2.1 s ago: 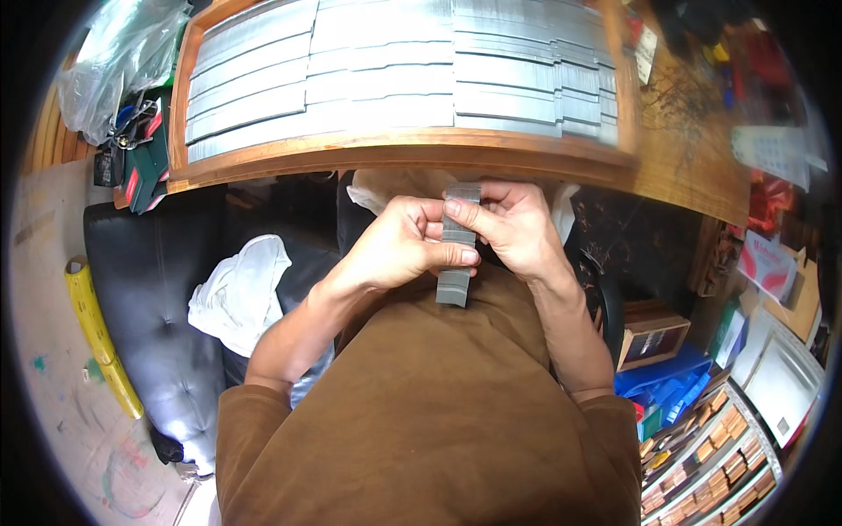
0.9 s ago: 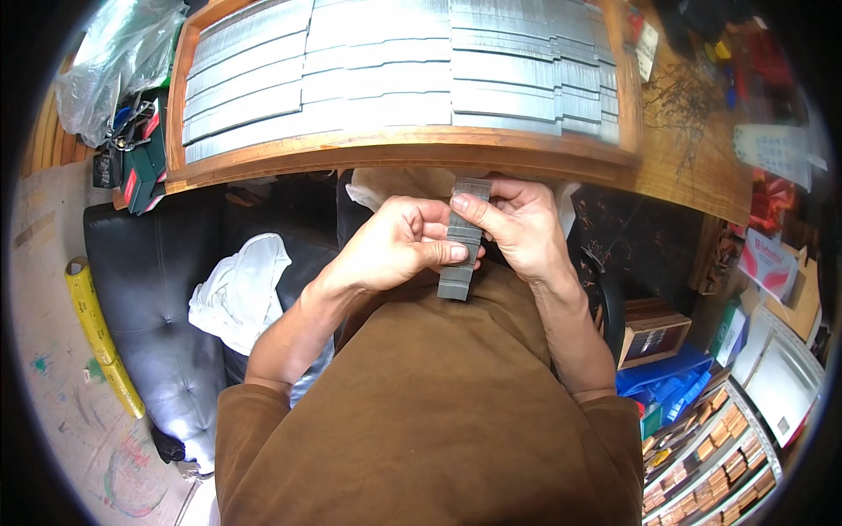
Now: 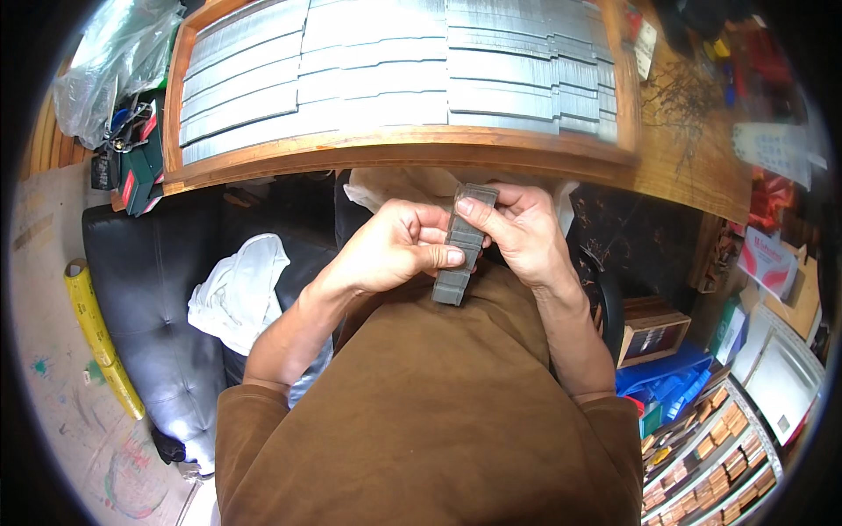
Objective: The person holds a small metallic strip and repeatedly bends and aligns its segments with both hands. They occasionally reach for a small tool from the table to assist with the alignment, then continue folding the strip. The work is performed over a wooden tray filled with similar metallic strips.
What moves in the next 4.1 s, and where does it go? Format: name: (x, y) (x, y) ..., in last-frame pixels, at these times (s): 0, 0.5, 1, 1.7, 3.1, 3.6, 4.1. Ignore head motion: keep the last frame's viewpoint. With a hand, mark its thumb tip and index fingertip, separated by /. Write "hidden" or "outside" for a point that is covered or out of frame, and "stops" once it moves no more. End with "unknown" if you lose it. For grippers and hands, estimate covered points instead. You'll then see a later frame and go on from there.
stack of gray metal strips: (463, 243) (481, 245) (520, 271) (461, 249) (455, 242) (447, 234) (450, 235)
thin metal sliver: hidden (451, 225) (715, 136) hidden hidden hidden hidden
left hand: (462, 257)/(472, 239) (463, 247)/(466, 234) (677, 165)/(679, 146) (452, 255)/(463, 237) (469, 246)/(471, 235) (460, 242)/(462, 227) (465, 240)/(471, 225)
right hand: (464, 200)/(460, 214) (493, 207)/(486, 215) (550, 225)/(537, 233) (465, 208)/(457, 216) (446, 203)/(441, 208) (443, 195)/(436, 196) (443, 198)/(440, 203)

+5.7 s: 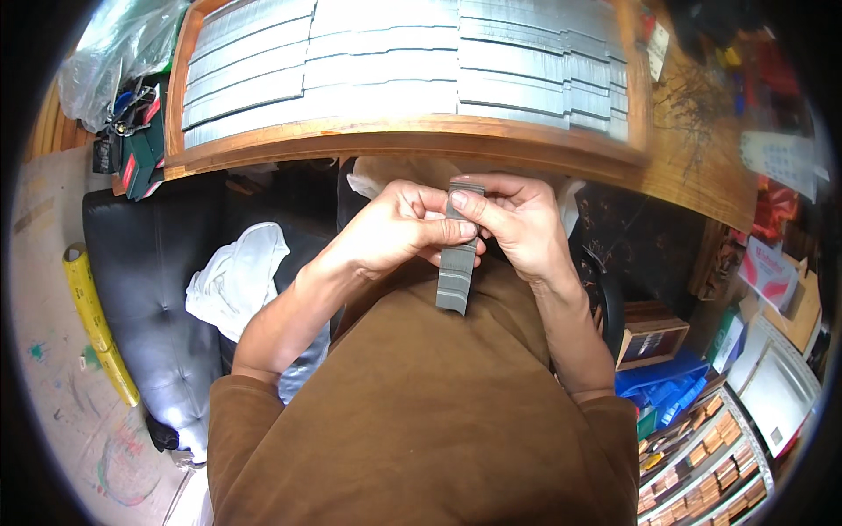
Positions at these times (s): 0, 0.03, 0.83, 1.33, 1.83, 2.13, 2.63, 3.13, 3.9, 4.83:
stack of gray metal strips: (459, 245) (460, 243) (457, 233) (459, 234) (463, 243) (465, 244) (460, 238) (462, 241) (468, 268) (475, 270)
left hand: (473, 225)/(482, 224) (474, 222)/(483, 222) (470, 211)/(480, 214) (471, 211)/(482, 215) (474, 218)/(484, 221) (476, 218)/(486, 221) (469, 210)/(481, 213) (469, 213)/(482, 216) (474, 248)/(485, 250) (474, 248)/(479, 250)
right hand: (459, 193)/(453, 182) (459, 191)/(454, 180) (457, 183)/(454, 174) (458, 184)/(456, 175) (464, 191)/(460, 185) (464, 192)/(460, 188) (458, 186)/(458, 179) (462, 189)/(457, 183) (469, 224)/(463, 225) (474, 225)/(467, 226)

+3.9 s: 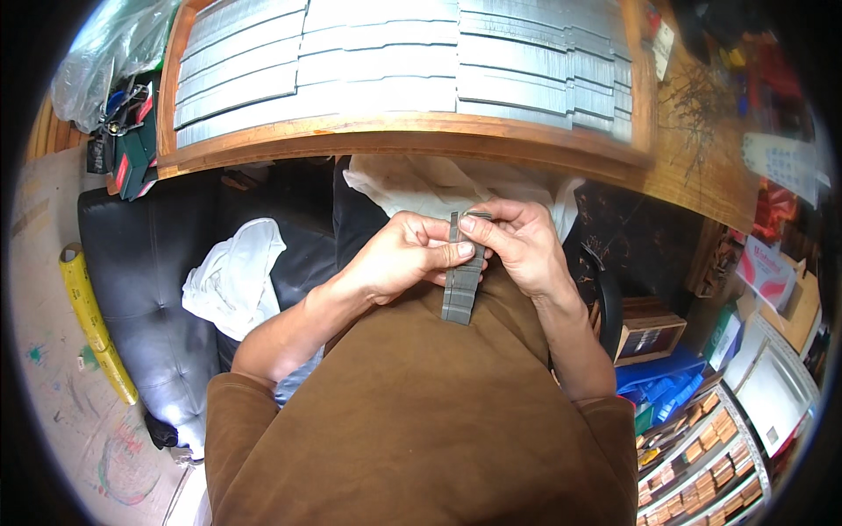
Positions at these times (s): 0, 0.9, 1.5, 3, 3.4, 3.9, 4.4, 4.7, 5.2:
stack of gray metal strips: (466, 267) (473, 268) (479, 271) (477, 225) (474, 225) (470, 231) (463, 228) (462, 237) (463, 242)
narrow metal strip: (451, 263) (441, 261) (683, 135) hidden hidden hidden hidden hidden hidden
left hand: (472, 246)/(483, 248) (471, 246)/(476, 248) (713, 144)/(689, 123) (493, 195)/(496, 200) (495, 211)/(492, 210) (490, 212)/(490, 210) (479, 204)/(484, 204) (478, 219)/(484, 218) (472, 224)/(485, 223)
right hand: (467, 222)/(461, 223) (472, 223)/(464, 224) (486, 227)/(476, 227) (454, 306)/(459, 292) (448, 302)/(446, 291) (467, 319)/(476, 305) (472, 178)/(462, 175) (465, 195)/(457, 194) (462, 197)/(455, 192)

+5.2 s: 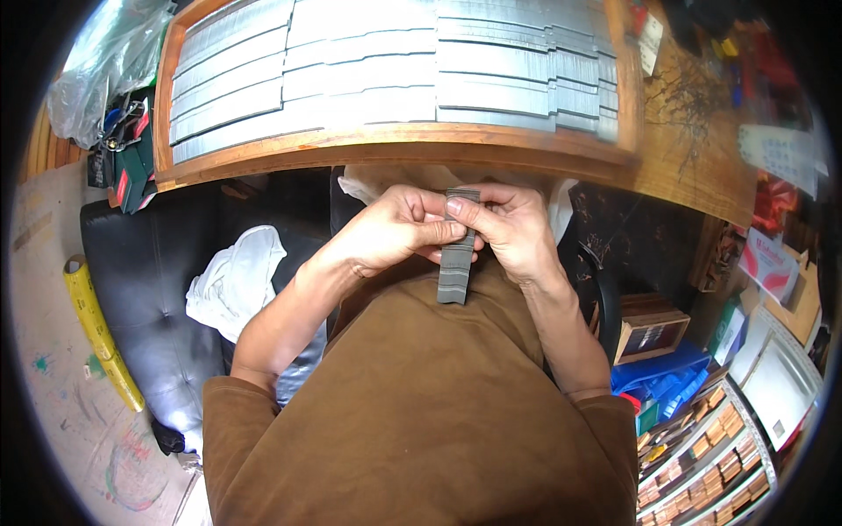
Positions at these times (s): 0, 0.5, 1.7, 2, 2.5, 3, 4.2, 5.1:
stack of gray metal strips: (457, 246) (457, 254) (452, 233) (452, 235) (454, 235) (454, 236) (471, 262) (464, 267)
left hand: (464, 228)/(478, 227) (461, 243)/(477, 240) (457, 212)/(471, 209) (457, 212)/(472, 210) (458, 211)/(474, 211) (455, 209)/(469, 211) (450, 220)/(457, 224) (458, 239)/(471, 238)
right hand: (454, 202)/(448, 197) (449, 221)/(444, 213) (450, 187)/(445, 182) (451, 186)/(446, 181) (451, 185)/(447, 182) (453, 184)/(447, 183) (483, 214)/(473, 210) (465, 216)/(456, 219)

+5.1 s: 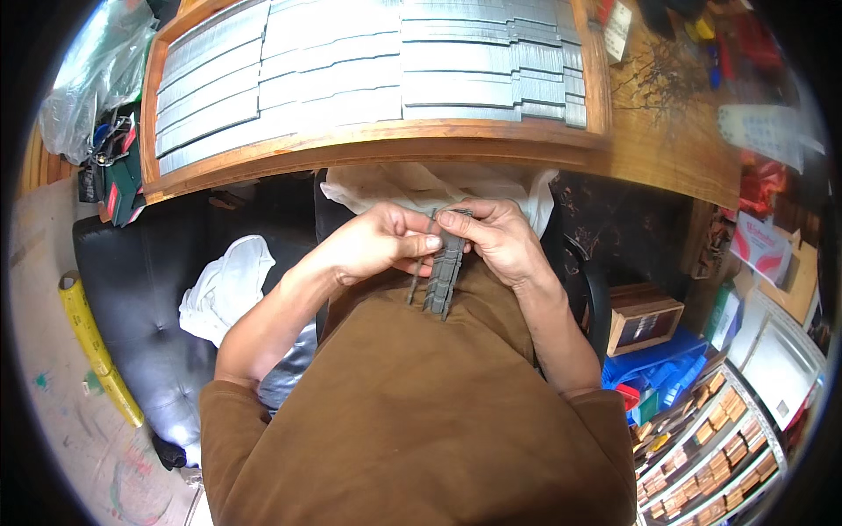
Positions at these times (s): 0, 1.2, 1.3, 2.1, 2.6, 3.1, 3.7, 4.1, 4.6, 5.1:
stack of gray metal strips: (446, 263) (440, 225) (440, 225) (443, 248) (438, 230) (438, 230) (446, 253) (451, 264) stops
left hand: (438, 236)/(452, 235) (452, 198)/(458, 195) (450, 197)/(458, 195) (455, 224)/(463, 222) (445, 200)/(453, 202) (447, 203)/(454, 201) (455, 230)/(465, 231) (451, 240)/(468, 241) (501, 227)/(520, 206) (442, 251)/(439, 210)
right hand: (444, 213)/(436, 217) (430, 308)/(433, 288) (426, 308)/(429, 287) (451, 218)/(450, 194) (435, 182)/(426, 187) (434, 182)/(429, 187) (440, 204)/(435, 201) (449, 219)/(443, 218) (452, 227)/(445, 225) (450, 231)/(445, 228)

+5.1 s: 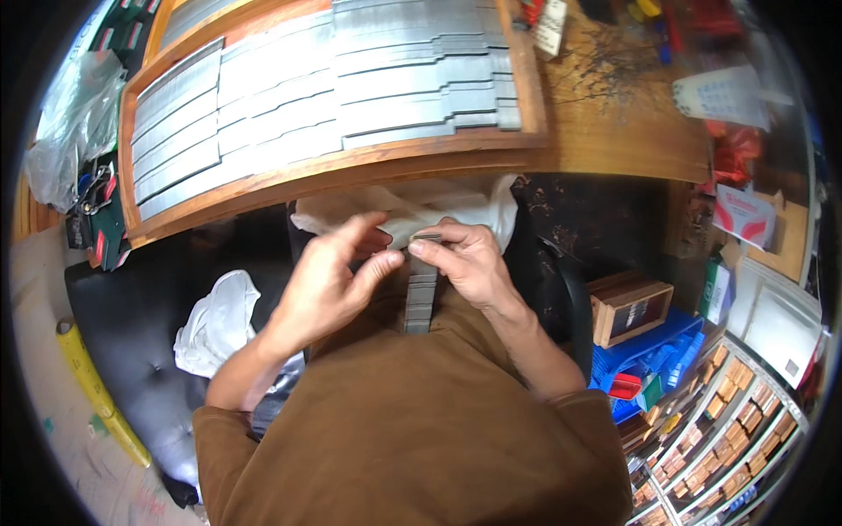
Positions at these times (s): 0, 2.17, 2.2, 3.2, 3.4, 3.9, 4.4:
stack of gray metal strips: (422, 284) (396, 261) (396, 263) (382, 245) (381, 246) stops
left hand: (406, 266)/(400, 228) (403, 236)/(413, 235) (403, 236)/(414, 235) (395, 247)/(393, 249) (391, 249)/(387, 252) (388, 252)/(394, 239) (383, 253)/(395, 238)
right hand: (416, 247)/(412, 244) (386, 217)/(382, 210) (386, 216)/(383, 211) (381, 249)/(378, 232) (379, 251)/(376, 236) stops

